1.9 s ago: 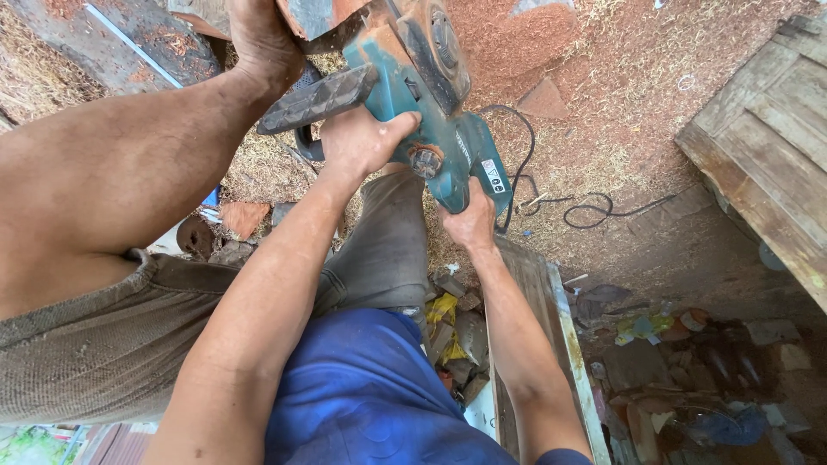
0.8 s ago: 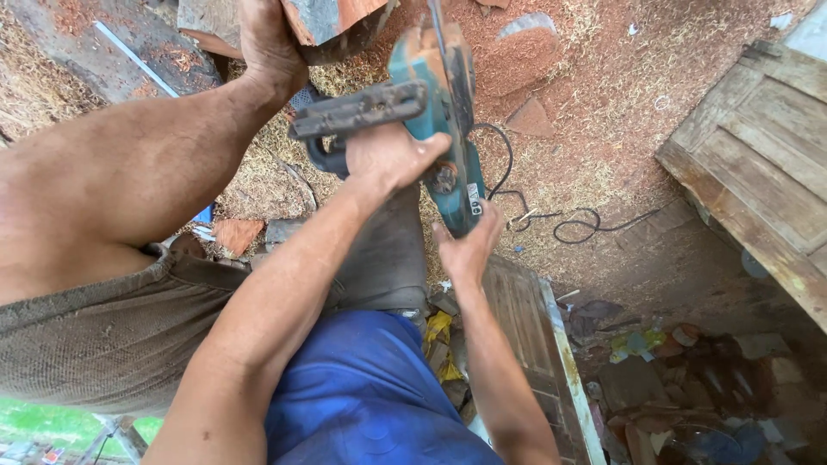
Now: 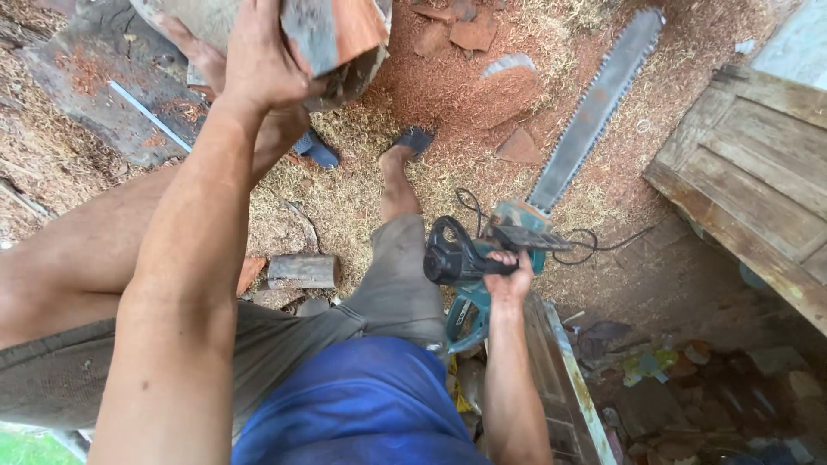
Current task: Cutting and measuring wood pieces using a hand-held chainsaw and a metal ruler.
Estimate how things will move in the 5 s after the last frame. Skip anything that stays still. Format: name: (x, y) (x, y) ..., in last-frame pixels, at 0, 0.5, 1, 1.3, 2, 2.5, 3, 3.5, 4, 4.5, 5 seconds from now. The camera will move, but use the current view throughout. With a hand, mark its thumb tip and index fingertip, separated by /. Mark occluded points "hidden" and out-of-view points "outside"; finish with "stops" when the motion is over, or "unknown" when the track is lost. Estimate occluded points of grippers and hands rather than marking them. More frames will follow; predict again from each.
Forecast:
teal electric chainsaw: (514, 239) (510, 239) (502, 218) (501, 220) (494, 222) (494, 217) (489, 198) (485, 163) (449, 122) (440, 110) (437, 112)
reddish wood block: (333, 34) (384, 60) (330, 14) (309, 0) outside outside outside (400, 0) stops
left hand: (313, 70)/outside (331, 72)/outside (310, 17)/outside outside outside outside unknown
right hand: (523, 251)/(516, 258) (518, 252)/(514, 259) (515, 237)/(506, 238) (514, 238)/(506, 243) (503, 237)/(496, 240) (500, 227)/(496, 233) (480, 206)/(476, 213) (417, 203)/(411, 185) (472, 237)/(502, 201) (463, 219)/(475, 205) (473, 217)/(478, 199)

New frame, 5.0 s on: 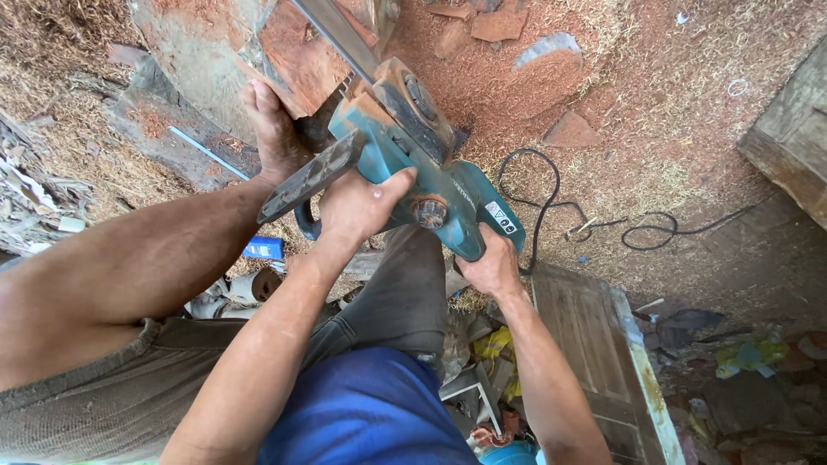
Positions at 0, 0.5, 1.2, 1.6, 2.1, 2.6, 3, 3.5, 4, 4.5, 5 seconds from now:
teal electric chainsaw: (403, 152) (401, 147) (405, 152) (408, 152) (444, 161) (524, 212) (565, 270) (540, 260) (536, 263) (536, 258) (539, 247)
reddish wood block: (310, 54) (310, 54) (310, 54) (310, 54) (310, 54) (310, 54) (307, 68) (323, 112) (337, 66) (334, 15) (339, 20)
left hand: (411, 175)/(386, 164) (414, 173)/(389, 168) (418, 173)/(395, 161) (420, 172)/(390, 157) (484, 209)/(460, 180) (327, 150)/(223, 55) (247, 94)/(270, 54) (272, 172)/(263, 42) (295, 95)/outside (344, 49)/(296, 10) (342, 62)/outside
right hand: (460, 255)/(469, 232) (461, 256)/(468, 233) (465, 255)/(469, 234) (464, 252)/(469, 236) (466, 280)/(480, 261) (528, 220)/(519, 228) (581, 280)/(573, 291) (555, 270)/(547, 281) (547, 272)/(536, 278) (546, 267)/(536, 278) (544, 256)/(537, 267)

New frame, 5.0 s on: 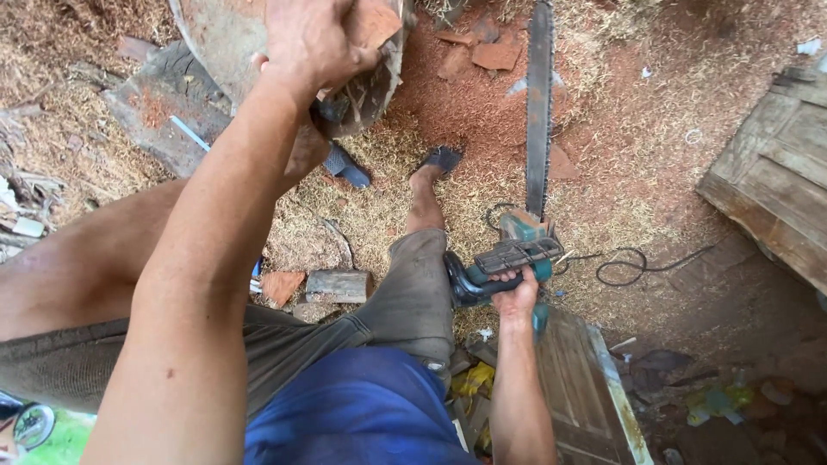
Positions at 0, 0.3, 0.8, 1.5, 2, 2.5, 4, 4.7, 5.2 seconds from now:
teal electric chainsaw: (519, 252) (518, 242) (486, 221) (393, 158) (395, 153) (400, 156) (406, 159) stops
reddish wood block: (364, 32) (354, 43) (294, 87) stops
left hand: (366, 62)/(345, 8) (376, 72)/outside (485, 276)/(452, 250) (394, 181)/(380, 177) (392, 177)/(379, 177) (399, 173)/(382, 186) (401, 172)/(393, 183) (404, 172)/(397, 180) (406, 174)/(403, 177)
right hand: (524, 261)/(518, 269) (519, 252)/(517, 261) (458, 244)/(438, 231) (439, 253)/(480, 210) (450, 246)/(467, 228) (455, 245)/(470, 234) (459, 245)/(468, 232) stops

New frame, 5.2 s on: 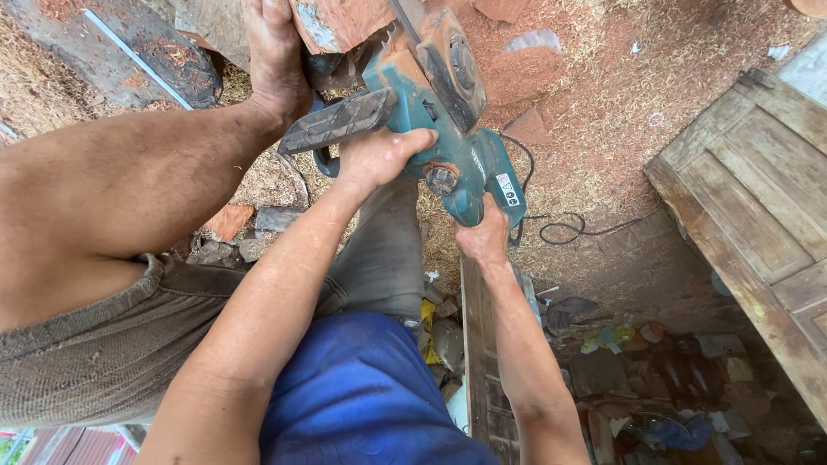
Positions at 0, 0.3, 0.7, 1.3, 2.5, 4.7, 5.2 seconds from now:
teal electric chainsaw: (426, 114) (427, 114) (429, 116) (431, 115) (495, 251) (484, 207) (487, 205)
reddish wood block: (342, 21) (342, 21) (342, 21) (342, 21) outside outside outside
left hand: (433, 138)/(420, 136) (434, 140)/(419, 130) (436, 142)/(418, 133) (436, 140)/(413, 136) outside outside (384, 28)/outside
right hand: (459, 212)/(471, 202) (459, 208)/(471, 199) (458, 208)/(470, 197) (455, 219)/(467, 209) (511, 262)/(502, 272) (484, 219)/(479, 229) (481, 219)/(475, 225)

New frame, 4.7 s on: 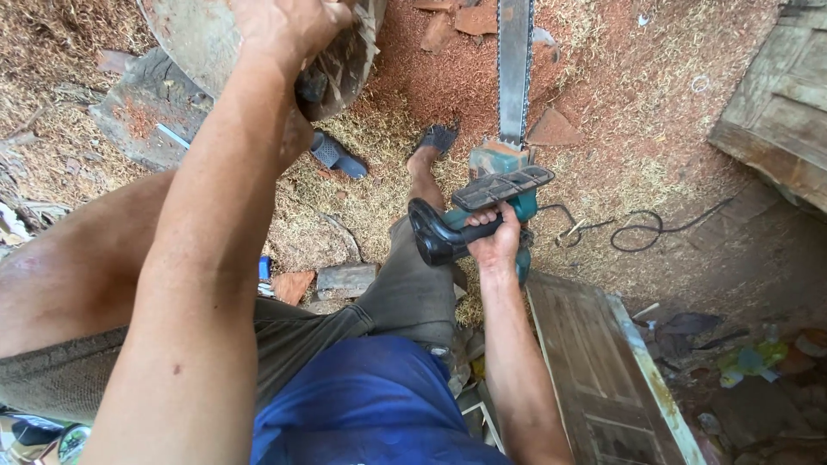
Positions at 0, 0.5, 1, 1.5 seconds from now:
teal electric chainsaw: (498, 187) (499, 184) (474, 141) (410, 105)
reddish wood block: (336, 10) (338, 11) (311, 1) (311, 1)
left hand: outside/(314, 3) (346, 53)/outside (492, 219)/(438, 212) (426, 120)/(404, 147)
right hand: (503, 199)/(499, 210) (498, 200)/(492, 206) (439, 185)/(420, 179) (440, 207)/(463, 191)

